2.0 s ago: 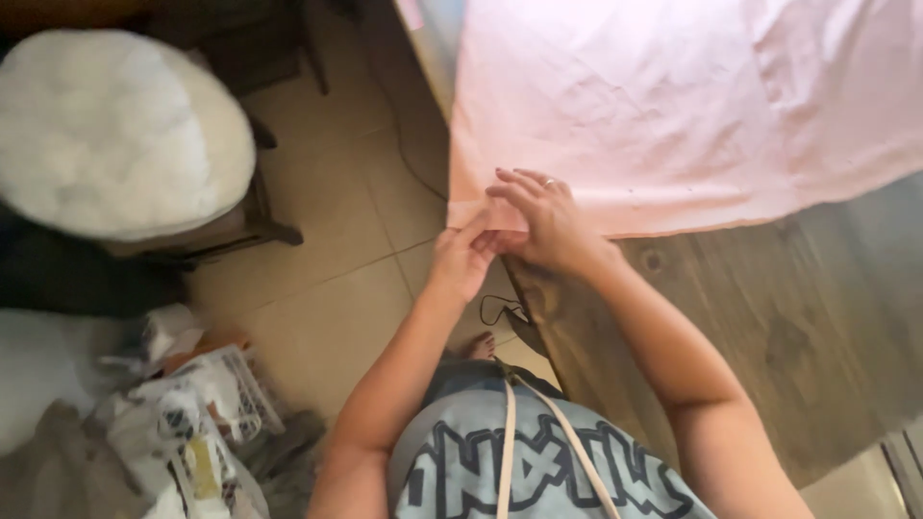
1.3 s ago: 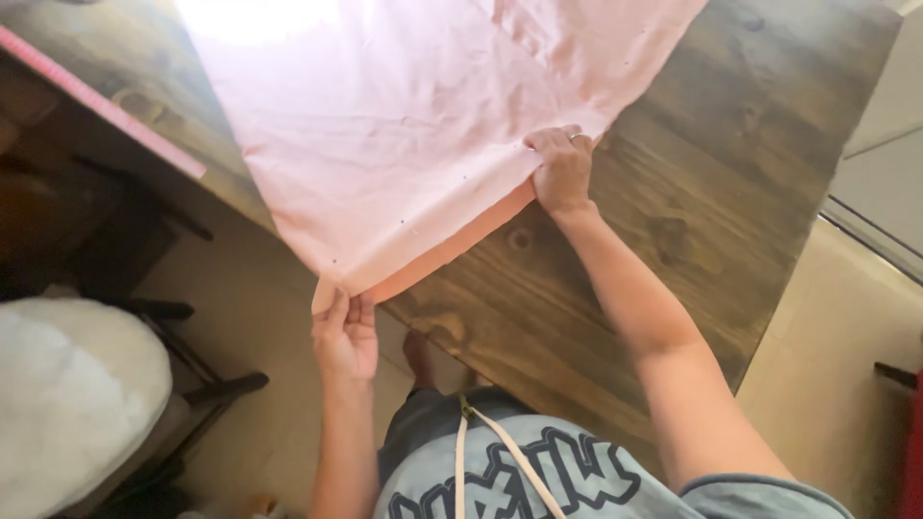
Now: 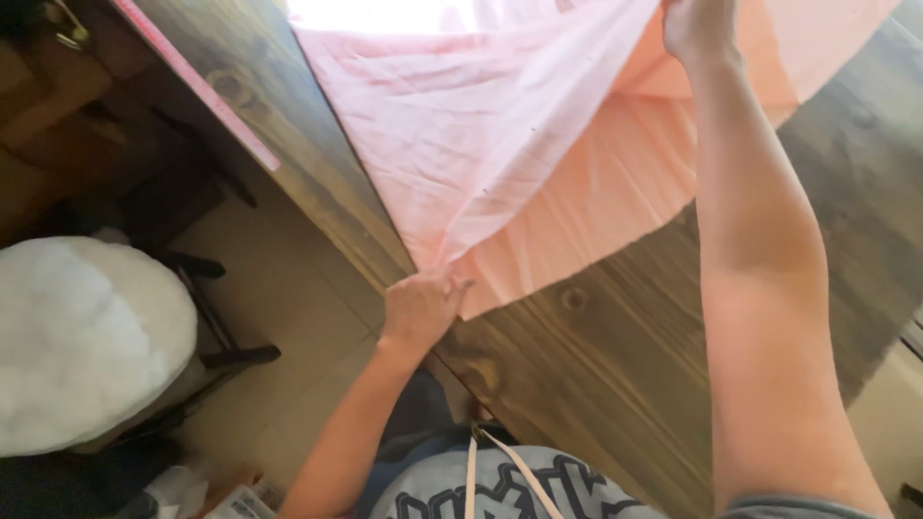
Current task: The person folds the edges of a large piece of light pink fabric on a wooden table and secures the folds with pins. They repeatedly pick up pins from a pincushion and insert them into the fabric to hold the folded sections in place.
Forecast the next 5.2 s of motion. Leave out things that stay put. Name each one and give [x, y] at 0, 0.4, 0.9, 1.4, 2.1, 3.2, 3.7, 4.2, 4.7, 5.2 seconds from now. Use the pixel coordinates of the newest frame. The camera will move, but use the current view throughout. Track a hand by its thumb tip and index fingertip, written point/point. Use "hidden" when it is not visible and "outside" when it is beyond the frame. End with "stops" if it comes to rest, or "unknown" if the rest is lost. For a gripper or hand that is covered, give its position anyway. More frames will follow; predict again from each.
light pink fabric: [548, 130] [515, 95] [515, 161] [515, 161] [515, 161] [515, 161] [515, 161] [510, 162] stops
crocheted pincushion with tassel: hidden outside outside outside [738, 339] [735, 313] [723, 312] stops
sewing pin: hidden hidden hidden hidden hidden hidden [748, 325] [690, 194] [643, 185] [650, 195]
left hand: [471, 288]/[455, 280] [452, 251]/[450, 245] [419, 203]/[432, 178] [422, 216]/[443, 185] [519, 348]/[531, 311] [528, 352]/[534, 291] [489, 330]/[473, 319] [662, 346]/[660, 274] [706, 293]/[686, 225] [704, 291]/[686, 224]

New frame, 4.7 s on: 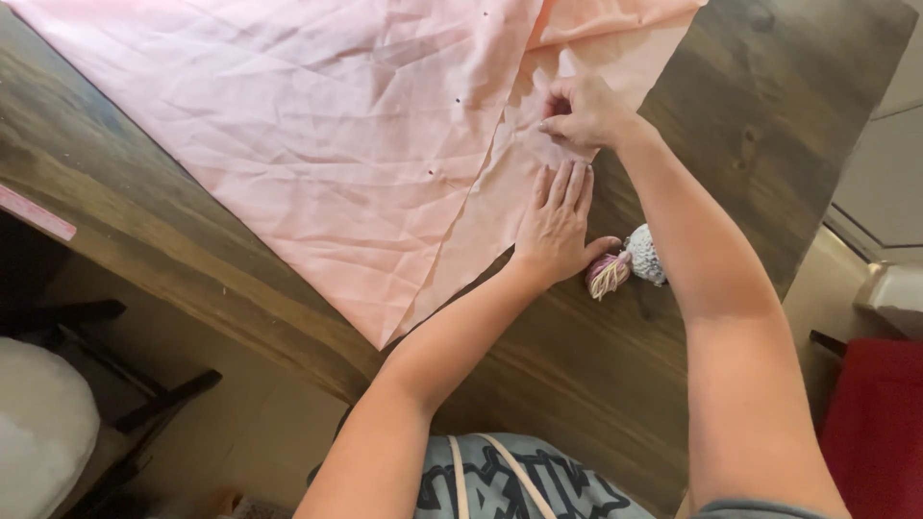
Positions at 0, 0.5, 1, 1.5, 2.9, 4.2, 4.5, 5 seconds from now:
light pink fabric: [375, 137] [375, 131] [372, 135] [372, 135] [386, 155] [388, 168] [390, 170] [393, 196]
sewing pin: hidden hidden hidden hidden [506, 176] [505, 187] [509, 189] [514, 195]
left hand: [619, 239]/[589, 169] [617, 237]/[589, 167] [614, 245]/[602, 183] [575, 288]/[565, 209] [558, 276]/[528, 216] [551, 272]/[530, 221] [553, 272]/[524, 214] [555, 288]/[539, 227]
right hand: [542, 125]/[551, 123] [552, 138]/[552, 133] [561, 146]/[560, 138] [676, 268]/[679, 248] [507, 171]/[511, 172] [508, 186]/[510, 183] [509, 189]/[511, 188] [533, 189]/[538, 185]

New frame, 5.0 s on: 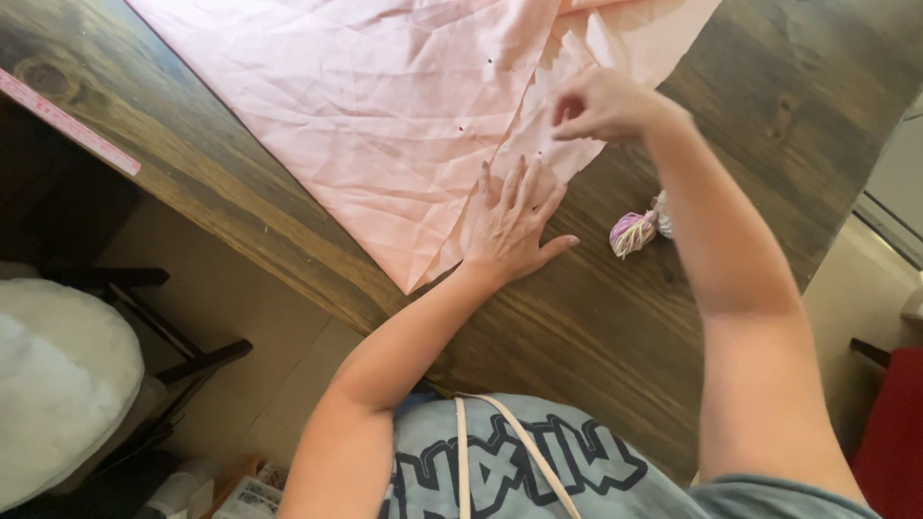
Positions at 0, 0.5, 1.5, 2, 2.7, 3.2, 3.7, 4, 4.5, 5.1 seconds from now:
light pink fabric: [411, 108] [411, 108] [411, 108] [411, 108] [429, 128] [427, 130] [434, 127] [432, 148] stops
sewing pin: hidden hidden hidden [706, 224] [480, 176] [474, 186] [478, 196] [487, 197] stops
left hand: [575, 241]/[562, 180] [552, 273]/[523, 195] [521, 272]/[489, 224] [521, 273]/[492, 226] [525, 278]/[502, 225] [524, 276]/[500, 222] [524, 274]/[491, 217] [530, 285]/[500, 232] [494, 279]/[471, 242] [471, 281]/[431, 238]
right hand: [557, 142]/[562, 141] [693, 229]/[703, 211] [692, 226]/[694, 221] [712, 221]/[719, 225] [483, 175]/[482, 166] [482, 187]/[478, 178] [476, 199]/[480, 188] [529, 180]/[524, 169] [715, 241]/[736, 224] [700, 224]/[718, 209]

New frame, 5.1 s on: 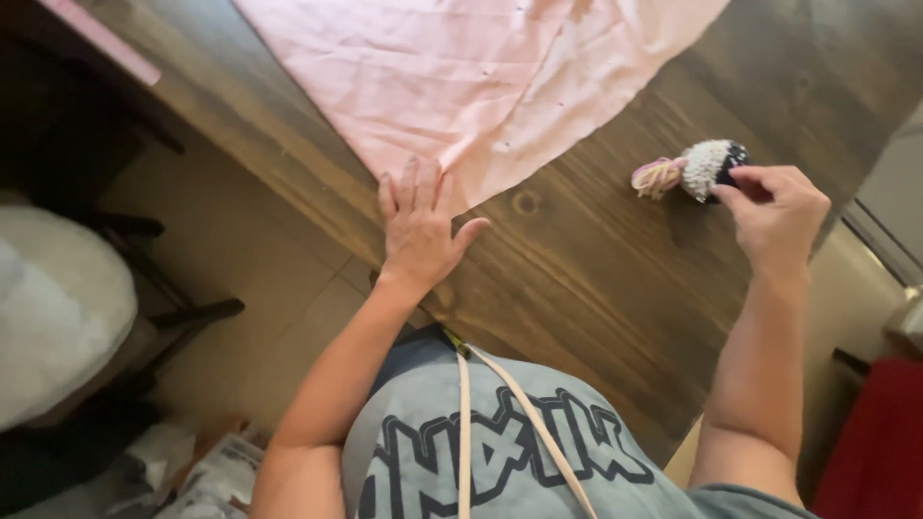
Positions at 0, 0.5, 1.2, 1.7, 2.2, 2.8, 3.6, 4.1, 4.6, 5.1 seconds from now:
light pink fabric: [469, 79] [469, 79] [493, 68] [491, 75] [490, 73] [477, 84] [449, 47] [475, 76] [482, 76] [495, 41]
sewing pin: hidden [717, 177] [455, 160] [447, 169] [443, 170] hidden hidden hidden hidden hidden
sewing pin: hidden hidden hidden hidden hidden hidden hidden [721, 185] [706, 164] [429, 145]
left hand: [487, 220]/[451, 175] [486, 228]/[459, 188] [465, 203]/[446, 170] [466, 201]/[441, 160] [462, 194]/[439, 161] [441, 185]/[437, 154] [455, 120]/[470, 97] [427, 188]/[423, 191] [417, 211]/[414, 206] [431, 196]/[432, 193]
right hand: [714, 186]/[733, 171] [717, 172]/[730, 172] [457, 162]/[465, 151] [453, 171]/[447, 160] [446, 175]/[451, 164] [581, 163]/[580, 145] [722, 185]/[743, 174] [723, 187]/[742, 185] [710, 159]/[713, 163] [430, 147]/[432, 120]

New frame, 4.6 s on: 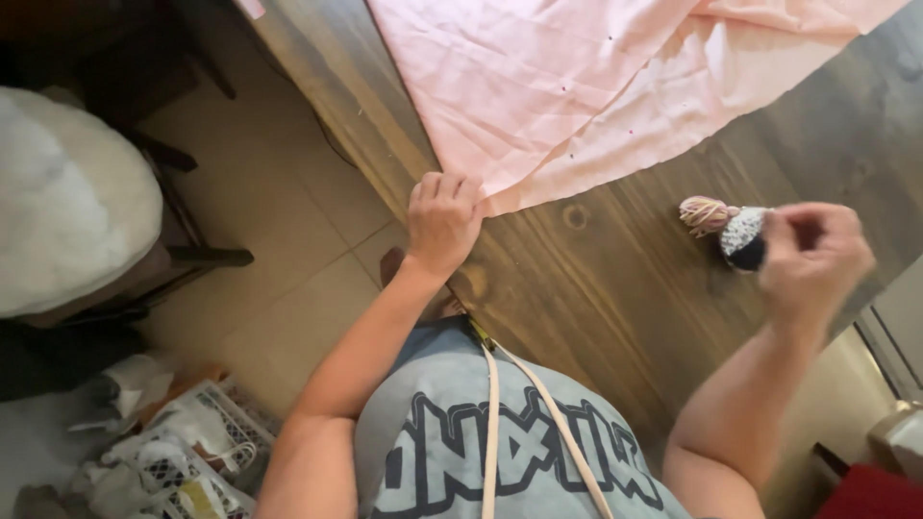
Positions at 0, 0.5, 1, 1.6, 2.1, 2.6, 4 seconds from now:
light pink fabric: [584, 79] [609, 51] [601, 52] [611, 37] [601, 49] stops
sewing pin: [767, 216] [503, 137] [532, 187] [515, 192] [465, 145] [460, 147] [451, 152]
left hand: [473, 198]/[473, 192] [490, 187]/[491, 184] [487, 195]/[491, 186] [468, 148]/[489, 160] [458, 179]/[447, 162] [458, 177]/[461, 169] [479, 167]/[475, 179]
right hand: [772, 213]/[775, 216] [503, 139]/[511, 114] [531, 194]/[538, 191] [512, 190]/[522, 187] [466, 146]/[472, 136] [459, 148]/[465, 136] [450, 162]/[452, 149]

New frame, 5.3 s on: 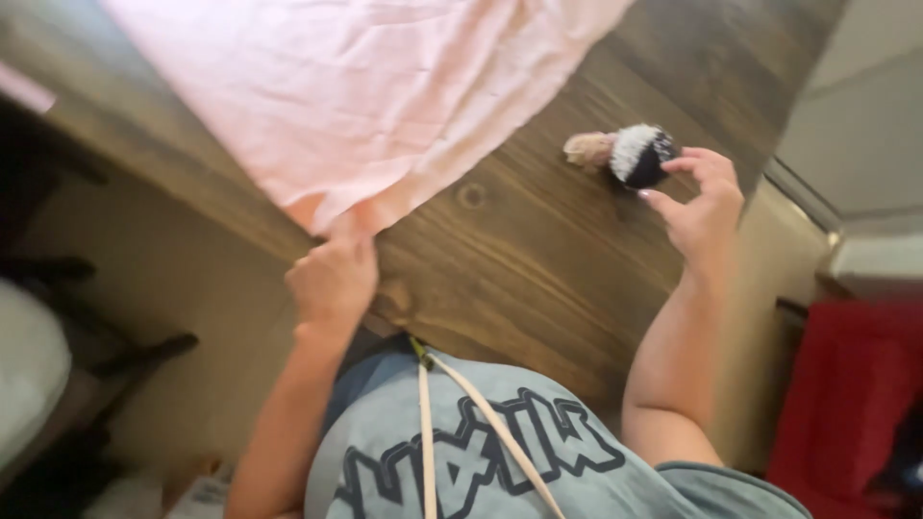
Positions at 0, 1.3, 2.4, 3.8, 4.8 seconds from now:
light pink fabric: [361, 87] [400, 100] [413, 81] [422, 79] [413, 77]
left hand: [357, 244]/[348, 212] [272, 269]/[249, 264] [315, 243]/[265, 240] [323, 225]/[316, 229] [322, 221]/[313, 214]
right hand: [640, 188]/[663, 166] [621, 152]/[627, 146] [319, 209]/[326, 205] [328, 199]/[328, 194] [317, 203]/[319, 191]

